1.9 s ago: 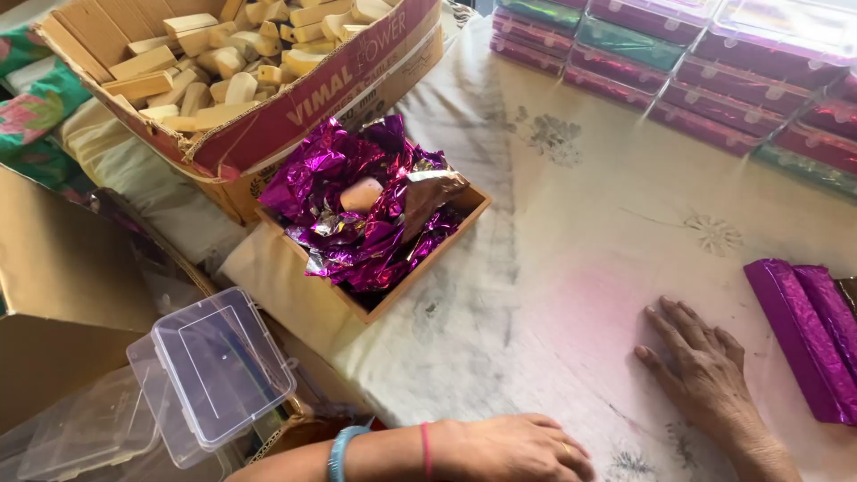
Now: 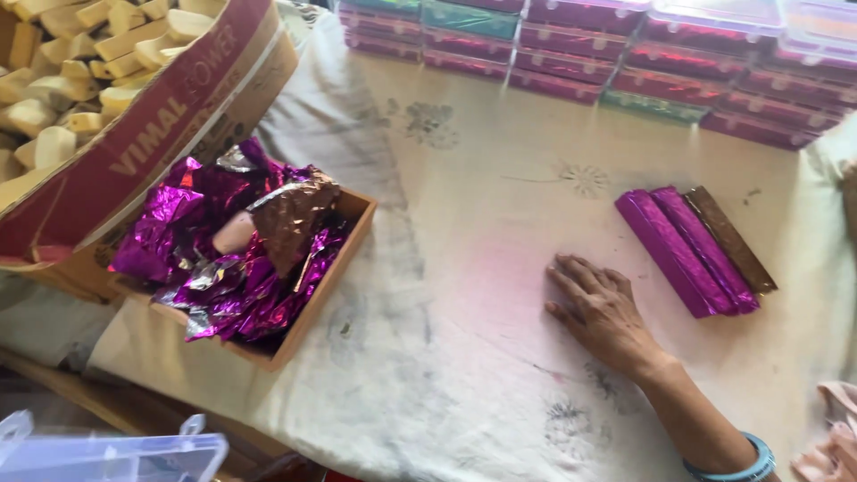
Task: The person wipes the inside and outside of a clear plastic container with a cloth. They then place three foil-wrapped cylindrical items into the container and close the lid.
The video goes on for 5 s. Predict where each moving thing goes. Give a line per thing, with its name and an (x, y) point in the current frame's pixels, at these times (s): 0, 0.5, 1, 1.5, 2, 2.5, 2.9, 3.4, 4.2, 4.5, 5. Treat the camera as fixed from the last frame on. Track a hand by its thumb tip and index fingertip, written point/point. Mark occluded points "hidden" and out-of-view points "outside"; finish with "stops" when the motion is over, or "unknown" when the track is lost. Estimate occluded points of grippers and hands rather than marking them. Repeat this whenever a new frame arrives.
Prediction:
clear plastic container with hinged lid: hidden (471, 323) (504, 265) (524, 222) (534, 222) (539, 232) (551, 240) (590, 262) (569, 240) (575, 237) (562, 238)
pale pink cloth: (833, 435) (833, 435) (833, 435) (833, 435) outside (592, 263) (524, 263) (596, 280) (563, 266) (543, 276) (594, 243)
right hand: (550, 308)/(553, 267) (574, 285)/(541, 263) (589, 277)/(589, 249) (606, 275)/(625, 250) (827, 470)/outside (593, 296)/(598, 266) (521, 296)/(518, 280) (581, 281)/(609, 286) (568, 281)/(560, 271) (527, 301)/(538, 292) (579, 269)/(575, 247)

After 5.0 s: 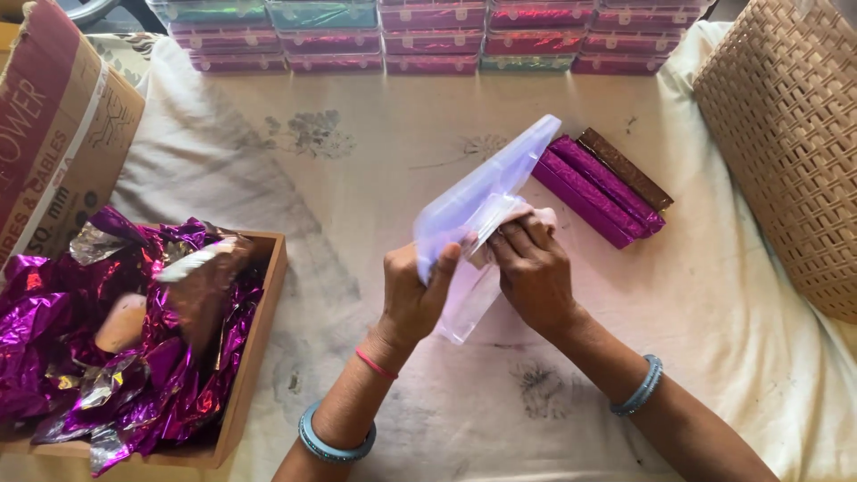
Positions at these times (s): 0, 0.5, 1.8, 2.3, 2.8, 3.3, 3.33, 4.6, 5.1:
clear plastic container with hinged lid: (477, 228) (494, 236) (501, 223) (502, 224) (428, 213) (483, 228) (488, 228) (497, 229) (446, 210)
pale pink cloth: (509, 228) (509, 250) (506, 247) (508, 243) (497, 221) (507, 220) (508, 220) (517, 241) (480, 276)
left hand: (455, 241)/(467, 230) (464, 249)/(470, 234) (474, 260)/(479, 230) (467, 254)/(474, 246) (390, 221)/(425, 212) (463, 242)/(475, 233) (469, 244)/(479, 234) (471, 251)/(476, 244) (405, 221)/(434, 211)
right hand: (501, 249)/(491, 228) (487, 271)/(497, 253) (472, 283)/(468, 269) (485, 262)/(485, 246) (497, 246)/(491, 235) (492, 252)/(498, 214) (492, 252)/(500, 214) (510, 271)/(519, 261) (505, 275)/(491, 275)

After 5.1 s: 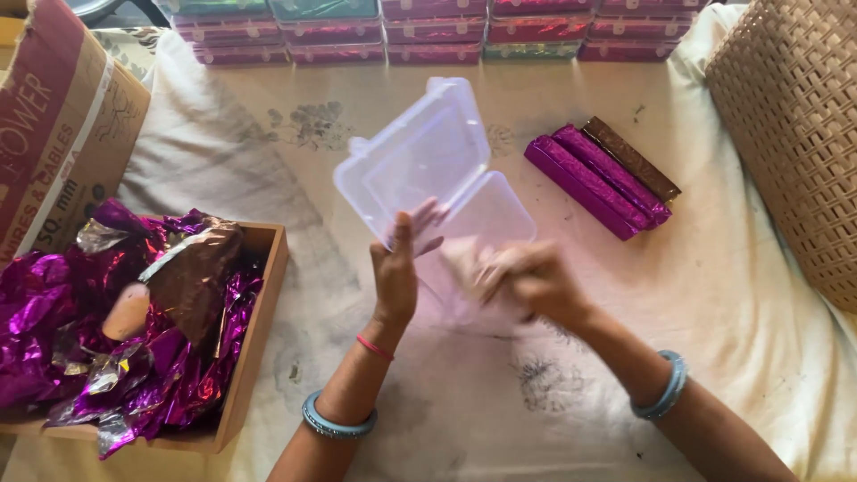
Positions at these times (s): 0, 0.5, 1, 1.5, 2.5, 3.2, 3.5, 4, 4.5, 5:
clear plastic container with hinged lid: (445, 204) (463, 239) (444, 230) (426, 224) (440, 217) (489, 211) (494, 224) (488, 221) (473, 265) (459, 268)
pale pink cloth: (477, 270) (529, 205) (560, 201) (482, 277) (545, 246) (520, 253) (580, 192) (560, 200) (583, 200) (477, 228)
left hand: (403, 214)/(433, 204) (391, 211)/(443, 215) (371, 221)/(415, 209) (361, 229)/(395, 207) (408, 239)/(440, 246) (451, 256)/(478, 252) (476, 267)/(509, 254) (473, 272)/(504, 259) (429, 250)/(441, 216) (439, 253)/(404, 193)
right hand: (504, 270)/(490, 270) (544, 221)/(528, 206) (542, 236)/(541, 219) (465, 314)/(473, 276) (543, 271)/(544, 253) (498, 277)/(517, 234) (543, 231)/(568, 204) (533, 249)/(547, 206) (589, 190)/(579, 200) (488, 264)/(469, 238)

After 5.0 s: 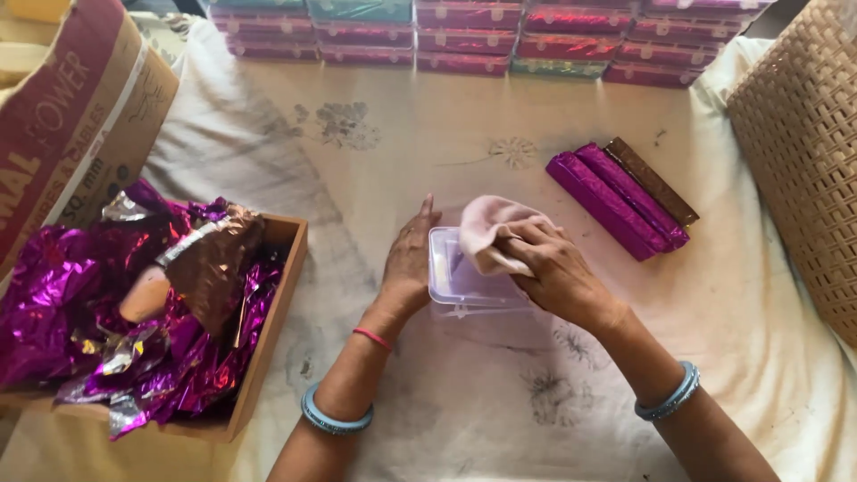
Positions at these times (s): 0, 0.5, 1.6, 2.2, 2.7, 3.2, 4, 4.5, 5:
clear plastic container with hinged lid: (475, 270) (490, 269) (489, 269) (491, 270) (501, 267) (496, 252) (504, 228) (499, 240) (475, 241)
pale pink cloth: (498, 232) (482, 270) (526, 280) (516, 212) (572, 204) (581, 204) (461, 255) (560, 191) (561, 194)
left hand: (457, 254)/(427, 192) (443, 249)/(417, 191) (440, 247)/(417, 191) (444, 248)/(440, 195) (458, 230)/(441, 187) (459, 241)/(438, 182) (483, 265)/(466, 208) (498, 280)/(472, 203) (420, 213)/(423, 205)
right hand: (507, 269)/(490, 242) (499, 300)/(490, 286) (551, 297)/(543, 291) (511, 241)/(514, 217) (549, 237)/(559, 214) (560, 236)/(576, 213) (462, 282)/(469, 258) (562, 189)/(553, 186) (554, 204)/(548, 189)

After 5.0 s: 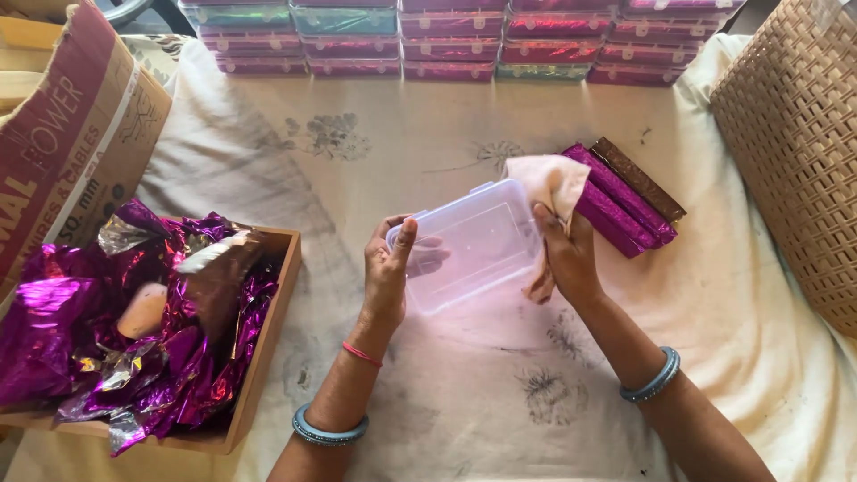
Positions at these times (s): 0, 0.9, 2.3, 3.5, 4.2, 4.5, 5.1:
clear plastic container with hinged lid: (466, 248) (478, 254) (458, 222) (476, 266) (480, 275) (432, 235) (489, 267)
pale pink cloth: (549, 198) (557, 213) (445, 325) (528, 257) (565, 210) (494, 270) (536, 235)
left hand: (411, 222)/(414, 214) (444, 239)/(462, 233) (417, 231)/(438, 222) (447, 250)/(474, 255) (479, 270)/(510, 299) (431, 245)/(463, 252) (464, 257)/(492, 264)
right hand: (543, 209)/(537, 194) (532, 234)/(539, 206) (458, 331)/(466, 305) (508, 300)/(496, 281) (567, 216)/(553, 213) (481, 284)/(481, 277) (528, 265)/(529, 237)

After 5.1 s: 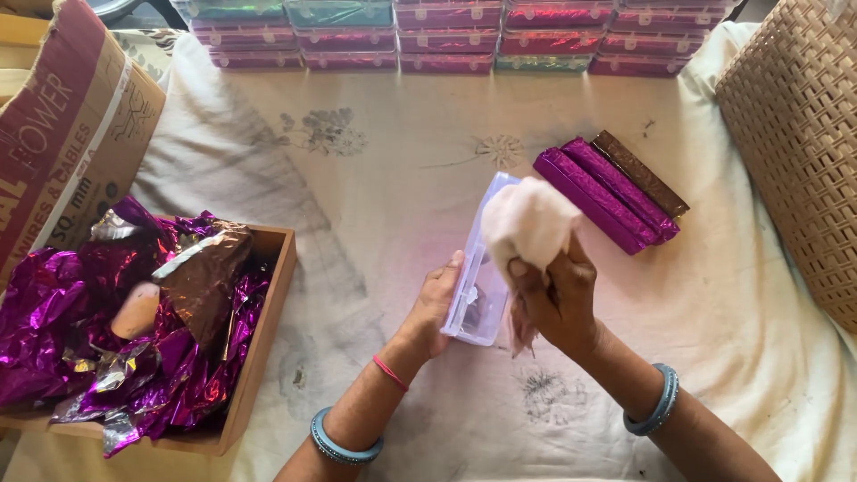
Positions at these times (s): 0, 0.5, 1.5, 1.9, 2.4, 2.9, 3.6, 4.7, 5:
clear plastic container with hinged lid: (485, 264) (449, 233) (462, 245) (459, 255) (453, 266) (454, 259) (464, 258) (489, 246) (482, 256)
pale pink cloth: (528, 230) (440, 335) (563, 213) (477, 207) (447, 219) (458, 210) (515, 214) (579, 212) (533, 233)
left hand: (459, 253)/(488, 261) (460, 284)/(465, 264) (428, 229)/(416, 210) (415, 238)/(418, 227) (402, 228)/(413, 239) (400, 226)/(413, 225) (431, 242)/(428, 239) (479, 282)/(422, 211) (478, 290)/(471, 231)
right hand: (520, 261)/(521, 232) (459, 350)/(464, 343) (587, 208)/(575, 214) (486, 236)/(487, 224) (448, 244)/(447, 231) (464, 237)/(472, 224) (525, 229)/(524, 211) (576, 212)/(578, 199) (546, 250)/(539, 243)

